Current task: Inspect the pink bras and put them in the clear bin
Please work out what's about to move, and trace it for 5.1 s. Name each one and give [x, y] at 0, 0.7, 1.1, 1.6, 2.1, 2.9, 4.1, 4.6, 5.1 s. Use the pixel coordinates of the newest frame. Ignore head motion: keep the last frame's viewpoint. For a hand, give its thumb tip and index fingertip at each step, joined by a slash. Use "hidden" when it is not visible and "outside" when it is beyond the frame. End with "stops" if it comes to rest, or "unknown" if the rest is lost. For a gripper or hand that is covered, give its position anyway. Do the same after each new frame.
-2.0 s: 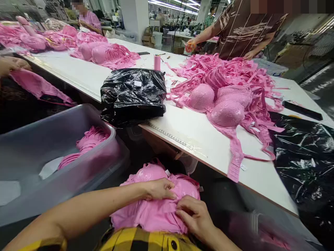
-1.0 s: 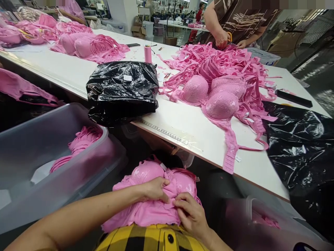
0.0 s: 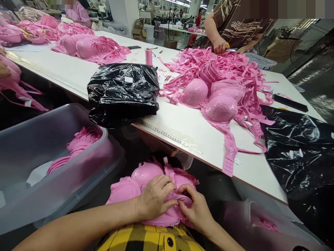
pink bra: [146, 202] [143, 198] [144, 197] [142, 197] [142, 198] [150, 206] [155, 211] [154, 212] [146, 196]
left hand: [177, 199]/[176, 191] [175, 196]/[177, 200] [178, 201]/[177, 201] [174, 199]/[176, 204] [171, 198]/[174, 199] [174, 196]/[162, 187] [170, 197]/[170, 201] [171, 204]/[169, 205] [172, 208]/[171, 209]
right hand: [181, 200]/[179, 195] [179, 197]/[176, 194] [179, 196]/[178, 192] [179, 203]/[176, 198] [181, 201]/[173, 195] [182, 202]/[177, 200] [178, 201]/[179, 208] [176, 204]/[172, 208] [176, 205]/[174, 207]

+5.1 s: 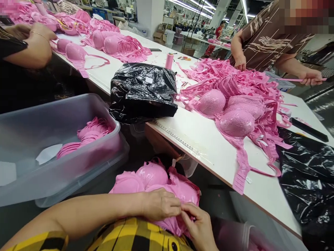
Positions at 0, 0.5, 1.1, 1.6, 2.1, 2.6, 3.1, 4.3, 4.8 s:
pink bra: [151, 195] [151, 194] [153, 204] [151, 207] [149, 188] [146, 191] [145, 194] [145, 196] [142, 196]
left hand: [176, 213]/[175, 214] [172, 212]/[174, 214] [173, 197]/[164, 191] [172, 189]/[167, 190] [166, 199]/[162, 206] [156, 205]/[157, 211] [158, 211]/[159, 218] [162, 213]/[162, 220] [164, 215]/[165, 220]
right hand: [182, 211]/[178, 213] [176, 211]/[178, 219] [176, 210]/[176, 214] [169, 200]/[169, 206] [170, 199]/[172, 202] [162, 210]/[164, 213] [162, 211]/[163, 210] [164, 213]/[168, 209] [159, 207]/[163, 201]

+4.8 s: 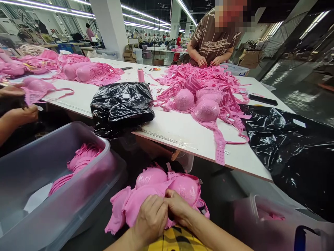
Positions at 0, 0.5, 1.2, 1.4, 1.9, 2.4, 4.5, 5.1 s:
pink bra: [144, 200] [159, 195] [158, 184] [159, 184] [157, 184] [157, 185] [160, 183] [159, 187]
left hand: [166, 208]/[169, 213] [155, 193]/[162, 192] [160, 180]/[161, 177] [166, 191]/[163, 180] [166, 195]/[163, 181] [163, 190]/[161, 184] [152, 188]/[155, 190] [157, 192]/[162, 188]
right hand: [162, 205]/[165, 199] [177, 198]/[176, 192] [168, 197]/[162, 183] [169, 196]/[166, 182] [173, 193]/[174, 182] [169, 193]/[169, 183] unknown

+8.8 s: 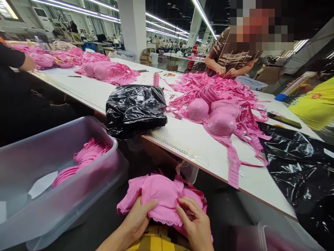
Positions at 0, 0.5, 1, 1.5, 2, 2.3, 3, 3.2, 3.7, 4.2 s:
pink bra: [156, 198] [156, 196] [155, 197] [154, 197] [153, 198] [156, 197] [152, 200] [157, 201] [169, 208] [164, 206]
left hand: [160, 200]/[161, 188] [164, 211]/[163, 189] [161, 200]/[161, 187] [164, 207]/[161, 189] [159, 198]/[158, 188] [159, 209]/[159, 187] [157, 195]/[158, 188] [156, 197]/[160, 196] [144, 234]/[153, 192] [129, 202]/[142, 199]
right hand: [177, 207]/[176, 203] [174, 204]/[173, 205] [174, 203]/[173, 213] [171, 198]/[172, 208] [172, 203]/[175, 214] [179, 194]/[177, 206] [166, 202]/[170, 200] [171, 200]/[171, 196] [197, 202]/[189, 194] [203, 224]/[195, 216]

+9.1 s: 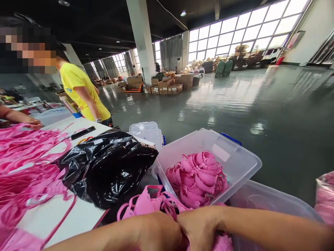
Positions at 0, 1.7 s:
stack of pink bras: [167, 220] [212, 151]
left hand: outside [203, 161]/[204, 161]
right hand: outside [208, 150]/[211, 150]

